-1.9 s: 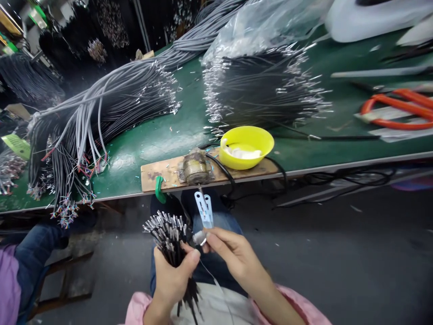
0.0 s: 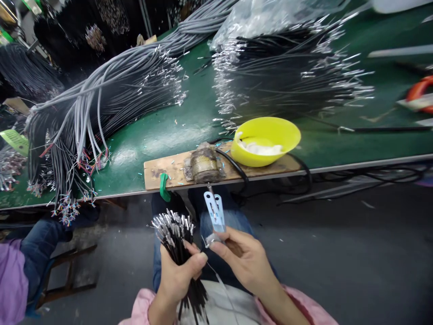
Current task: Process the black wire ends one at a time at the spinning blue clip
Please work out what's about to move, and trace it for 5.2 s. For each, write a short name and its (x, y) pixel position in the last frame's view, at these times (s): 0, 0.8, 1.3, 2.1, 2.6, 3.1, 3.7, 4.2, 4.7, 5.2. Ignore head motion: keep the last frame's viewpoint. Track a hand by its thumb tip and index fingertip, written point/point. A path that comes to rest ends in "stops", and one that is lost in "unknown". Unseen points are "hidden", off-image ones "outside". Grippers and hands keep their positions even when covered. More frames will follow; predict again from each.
bundle of black wires: (179, 251) (184, 252) (179, 253) (177, 258) (182, 258) (179, 262) (192, 256) (190, 250) (187, 250) (185, 252)
left hand: (210, 251)/(194, 264) (209, 253)/(197, 255) (207, 248)/(197, 250) (205, 257)/(199, 264) (207, 254)/(196, 276) (209, 261)/(201, 255) (219, 260)/(202, 245) (216, 253)/(215, 256) (216, 249)/(211, 260) (212, 252)/(199, 248)
right hand: (208, 238)/(212, 252) (208, 236)/(217, 257) (210, 241)/(213, 260) (226, 231)/(227, 243) (213, 239)/(215, 256) (207, 247)/(210, 258) (209, 244)/(212, 258) (222, 234)/(230, 254) (212, 239)/(213, 247) (204, 233)/(218, 258)

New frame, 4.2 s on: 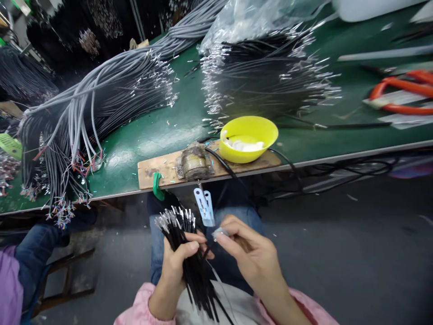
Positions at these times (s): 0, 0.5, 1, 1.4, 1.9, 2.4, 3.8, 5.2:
bundle of black wires: (183, 246) (180, 246) (178, 248) (179, 246) (184, 245) (185, 249) (174, 247) (174, 236)
left hand: (207, 247)/(207, 251) (207, 243)/(203, 255) (203, 247)/(192, 245) (202, 237)/(194, 245) (202, 244)/(201, 257) (210, 249)/(200, 258) (196, 238)/(193, 247) (206, 239)/(201, 240)
right hand: (212, 229)/(220, 248) (203, 234)/(205, 242) (195, 229)/(209, 252) (209, 229)/(210, 251) (204, 233)/(204, 239) (206, 232)/(214, 252) (203, 238)/(202, 242) (197, 192)/(199, 207)

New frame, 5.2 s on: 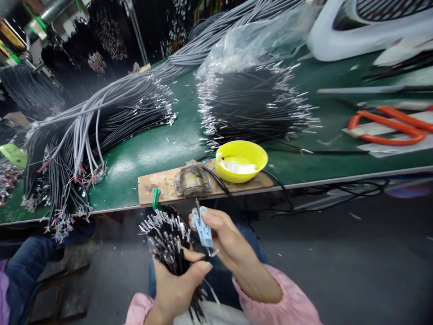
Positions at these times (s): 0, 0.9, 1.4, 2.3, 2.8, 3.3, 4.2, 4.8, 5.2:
bundle of black wires: (173, 255) (173, 264) (189, 271) (192, 279) (182, 270) (185, 263) (175, 255) (171, 261) (176, 261)
left hand: (206, 259)/(201, 261) (196, 261)/(198, 256) (210, 278)/(198, 264) (220, 285)/(208, 278) (210, 267)/(200, 277) (207, 257)/(204, 274) (196, 251)/(192, 265) (197, 255)/(187, 261) (196, 257)/(189, 266)
right hand: (195, 211)/(198, 225) (215, 239)/(222, 261) (197, 262)/(204, 271) (203, 256)/(211, 277) (206, 258)/(210, 266) (213, 247)/(212, 265) (203, 243)/(204, 260) (204, 243)/(208, 259) (199, 250)/(199, 246)

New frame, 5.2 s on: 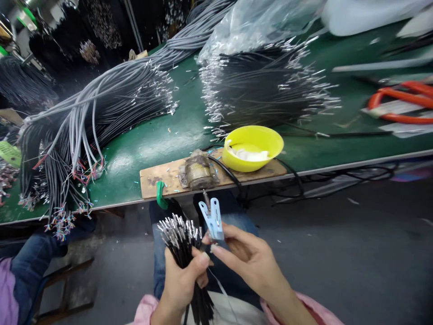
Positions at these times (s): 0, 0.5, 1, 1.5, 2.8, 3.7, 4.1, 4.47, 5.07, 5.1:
bundle of black wires: (183, 255) (185, 256) (184, 254) (185, 257) (187, 258) (184, 251) (171, 250) (176, 242) (176, 255) (178, 255)
left hand: (205, 251)/(196, 260) (206, 251)/(202, 259) (204, 249)/(200, 259) (201, 250)/(199, 261) (211, 249)/(204, 263) (214, 255)/(205, 262) (211, 263)/(203, 263) (213, 247)/(207, 252) (209, 253)/(206, 250) (207, 251)/(205, 246)
right hand: (208, 243)/(207, 240) (211, 240)/(214, 239) (212, 240)/(212, 234) (209, 240)/(211, 230) (211, 239)/(217, 247) (227, 256)/(215, 256) (212, 200)/(208, 218) (206, 200)/(198, 208) (222, 216)/(230, 237) (223, 219)/(232, 240)

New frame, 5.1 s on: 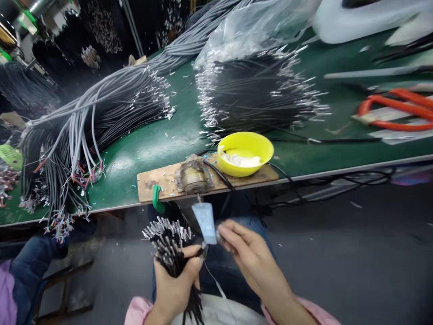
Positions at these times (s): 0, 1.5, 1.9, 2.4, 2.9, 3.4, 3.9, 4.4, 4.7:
bundle of black wires: (173, 258) (183, 267) (176, 263) (184, 267) (184, 265) (170, 256) (173, 248) (176, 261) (184, 269)
left hand: (202, 255)/(201, 250) (212, 267)/(200, 273) (207, 265)/(199, 267) (205, 263)/(205, 274) (201, 257)/(206, 272) (206, 269)/(198, 268) (206, 253)/(198, 254) (204, 262)/(202, 252) (213, 276)/(203, 276)
right hand: (218, 224)/(226, 244) (219, 256)/(216, 266) (219, 243)/(225, 257) (212, 257)/(212, 261) (213, 255)/(215, 260) (213, 209)/(212, 225) (196, 204)/(208, 218) (224, 230)/(235, 254) (196, 259)/(197, 270)

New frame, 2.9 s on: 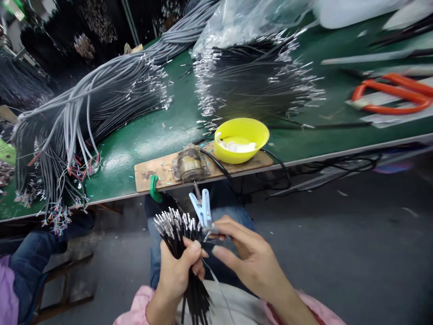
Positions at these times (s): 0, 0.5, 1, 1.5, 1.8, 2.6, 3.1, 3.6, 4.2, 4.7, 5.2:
bundle of black wires: (181, 249) (167, 242) (170, 234) (173, 247) (180, 253) (181, 253) (182, 253) (181, 257) (173, 249) (161, 240) (168, 237)
left hand: (197, 241)/(201, 255) (201, 252)/(194, 252) (202, 237)/(194, 239) (199, 246)/(198, 237) (208, 259)/(199, 260) (197, 245)/(195, 252) (198, 249)/(194, 255) (201, 245)/(197, 259) (205, 254)/(200, 255) (195, 239)/(191, 239) (203, 239)/(198, 239)
right hand: (209, 238)/(210, 243) (208, 194)/(207, 211) (191, 189)/(203, 203) (219, 214)/(229, 237) (192, 243)/(192, 253) (206, 239)/(206, 255) (204, 240)/(201, 247) (206, 236)/(210, 255) (213, 218)/(218, 228) (193, 190)/(194, 211) (215, 177)/(209, 206)

